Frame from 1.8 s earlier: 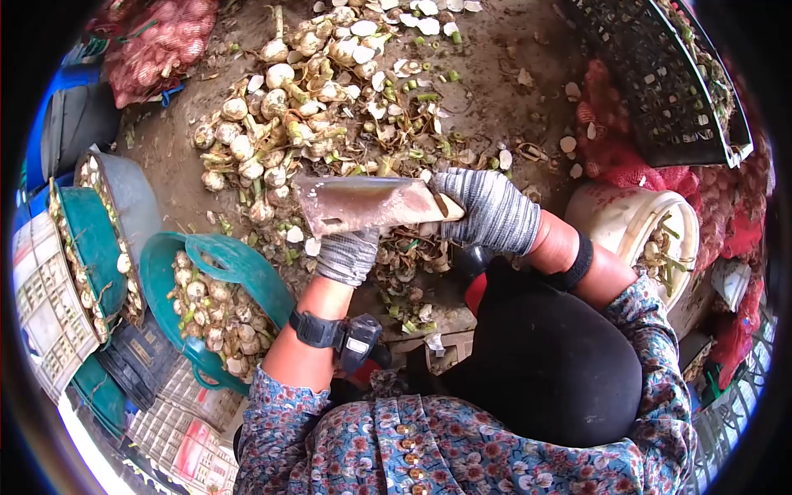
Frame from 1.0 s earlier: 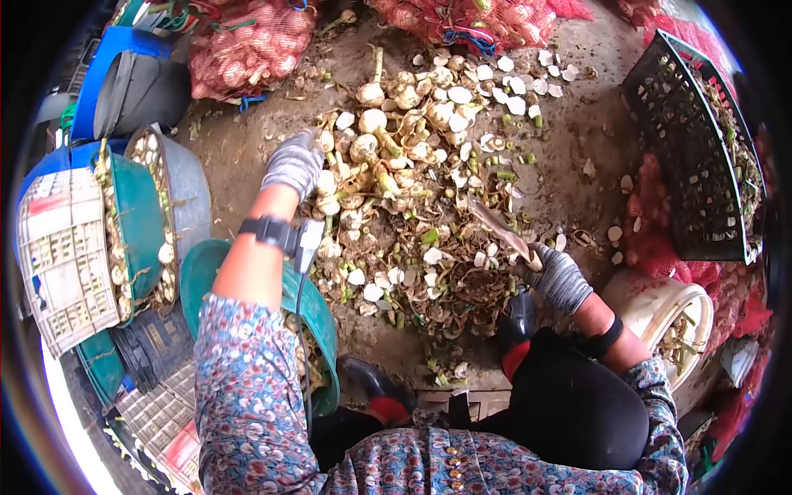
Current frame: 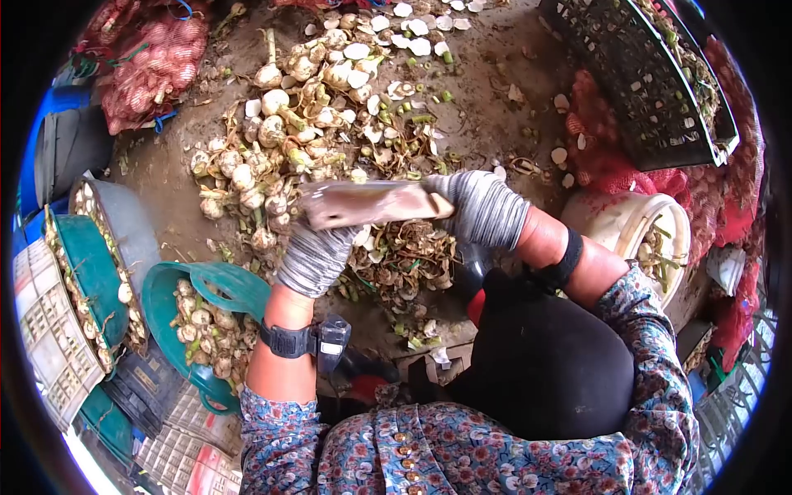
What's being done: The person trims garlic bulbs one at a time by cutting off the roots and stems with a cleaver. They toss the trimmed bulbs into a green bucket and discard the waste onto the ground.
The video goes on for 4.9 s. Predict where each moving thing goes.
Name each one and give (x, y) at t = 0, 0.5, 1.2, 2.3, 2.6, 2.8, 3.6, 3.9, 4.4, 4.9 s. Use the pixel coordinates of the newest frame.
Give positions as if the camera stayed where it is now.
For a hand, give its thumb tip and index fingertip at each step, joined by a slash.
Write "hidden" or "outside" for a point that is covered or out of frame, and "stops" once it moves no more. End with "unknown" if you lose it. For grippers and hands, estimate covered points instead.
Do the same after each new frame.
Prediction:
steel cleaver with wooden handle: (369, 203) (417, 89) (370, 244) (418, 152) (413, 157) (410, 174) (387, 137) (427, 95) (370, 235) (385, 236)
garlic bulb: hidden hidden hidden hidden hidden hidden (381, 210) (386, 182) (379, 191) (387, 199)
left hand: (357, 215)/(353, 193) (407, 225)/(376, 169) (371, 218)/(373, 184) (220, 344)/(207, 324) (251, 186)/(240, 167) (261, 174)/(251, 159) (391, 217)/(384, 194) (396, 200)/(383, 160) (367, 213)/(374, 194) (407, 228)/(387, 184)
right hand: (429, 217)/(427, 195) (418, 174)/(420, 171) (453, 225)/(439, 211) (456, 186)/(462, 164) (456, 193)/(463, 173) (455, 205)/(455, 178) (417, 206)/(423, 173) (426, 172)/(426, 179) (449, 222)/(441, 209) (451, 212)/(436, 198)

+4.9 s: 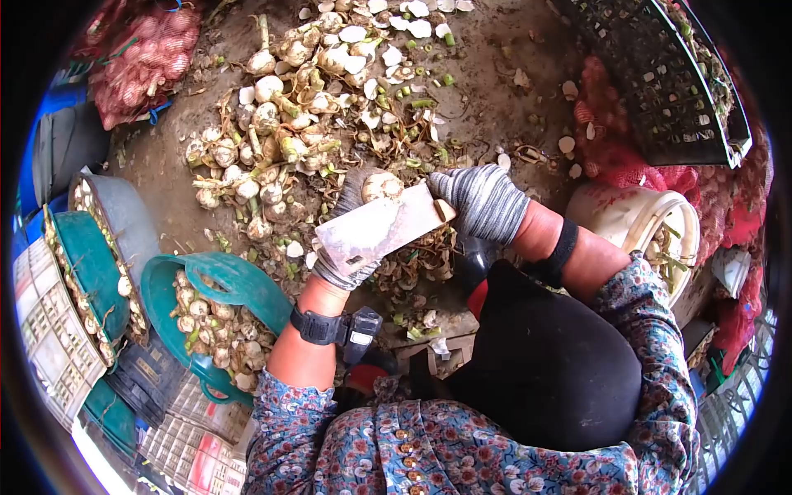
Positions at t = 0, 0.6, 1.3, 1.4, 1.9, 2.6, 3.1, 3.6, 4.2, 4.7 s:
steel cleaver with wooden handle: (380, 228) (416, 130) (405, 139) (398, 143) (383, 149) (412, 144) (382, 200) (365, 216) (403, 177) (406, 104)
garlic bulb: hidden hidden hidden hidden (341, 187) (375, 162) (382, 165) (374, 177) (373, 209) (409, 190)
left hand: (402, 220)/(381, 174) (209, 317)/(191, 288) (264, 161)/(246, 144) (275, 176)/(255, 158) (302, 199)/(298, 187) (390, 168)/(353, 165) (369, 190)/(370, 170) (376, 223)/(373, 191) (407, 234)/(385, 188) (408, 201)/(376, 147)
right hand: (451, 203)/(435, 187) (452, 171)/(463, 152) (448, 181)/(458, 159) (444, 185)/(452, 162) (428, 194)/(437, 169) (449, 191)/(458, 170) (457, 212)/(444, 190) (440, 224)/(434, 206) (455, 195)/(453, 178) (414, 203)/(415, 165)

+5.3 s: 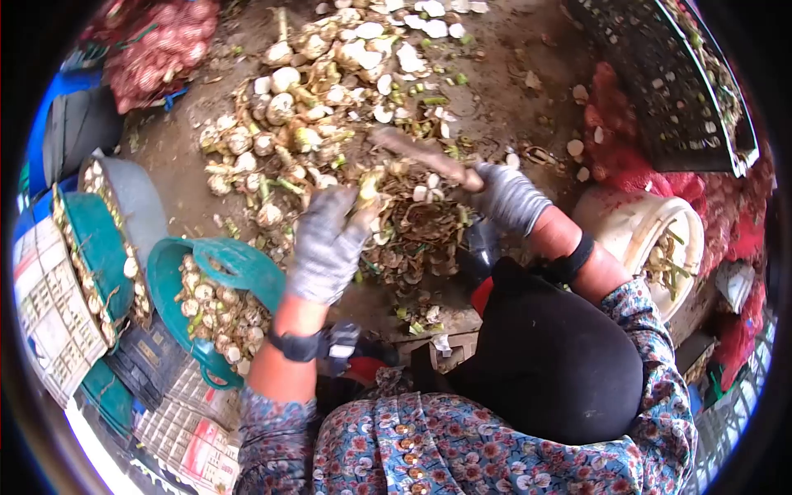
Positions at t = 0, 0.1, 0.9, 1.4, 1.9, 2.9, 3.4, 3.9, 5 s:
steel cleaver with wooden handle: (418, 153) (444, 146) (415, 160) (370, 230) (408, 213) (385, 192) (403, 153) (391, 182) (427, 98)
garlic bulb: (365, 204) (280, 270) hidden hidden hidden hidden hidden hidden hidden
garlic bulb: hidden hidden (308, 201) (371, 191) (392, 198) hidden hidden hidden hidden
garlic bulb: hidden hidden hidden (297, 172) (297, 172) (297, 172) (297, 172) hidden (403, 179)
left hand: (360, 222)/(353, 198) (291, 273)/(282, 249) (321, 206)/(301, 181) (384, 223)/(370, 184) (409, 228)/(393, 193) (390, 201)/(378, 180) (302, 211)/(286, 203) (358, 188)/(360, 175) (429, 206)/(401, 145)
right hand: (463, 200)/(465, 179) (472, 189)/(479, 169) (456, 202)/(461, 180) (451, 224)/(436, 212) (467, 207)/(458, 190) (442, 219)/(444, 190) (440, 196)/(450, 180) (440, 211)/(439, 190) (434, 158)/(444, 186)

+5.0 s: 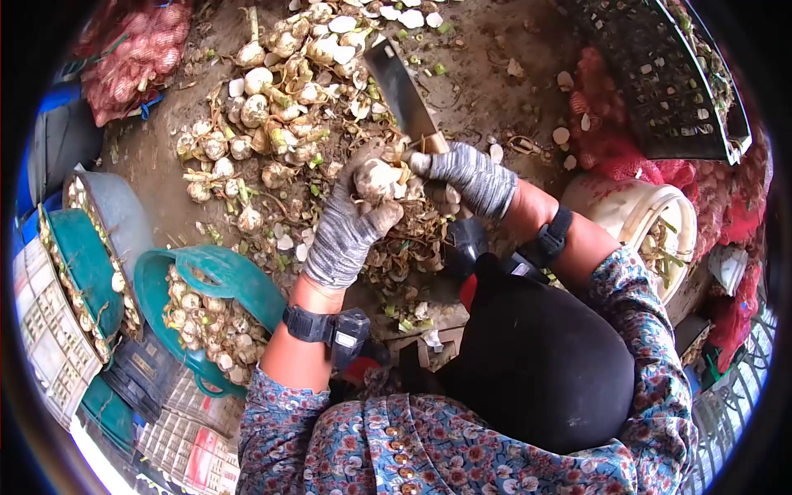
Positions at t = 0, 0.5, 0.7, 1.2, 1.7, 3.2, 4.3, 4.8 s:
steel cleaver with wooden handle: (401, 92) (356, 216) (354, 223) (386, 134) (401, 149) (413, 140) (375, 115) (398, 89)
garlic bulb: (376, 181) (369, 173) (368, 178) (338, 209) hidden hidden hidden hidden
garlic bulb: hidden hidden hidden hidden hidden hidden (371, 199) (389, 161)
left hand: (406, 207)/(375, 143) (383, 215)/(376, 179) (381, 223)/(376, 185) (378, 233)/(347, 182) (169, 254)/(168, 232) (272, 148)/(256, 138) (395, 212)/(380, 170) (417, 193)/(385, 124)
right hand: (411, 155)/(423, 183) (441, 216)/(431, 197) (441, 213)/(428, 201) (446, 170)/(445, 138) (441, 182)/(445, 153) (451, 184)/(457, 153) (409, 200)/(421, 160) (408, 156)/(420, 167)

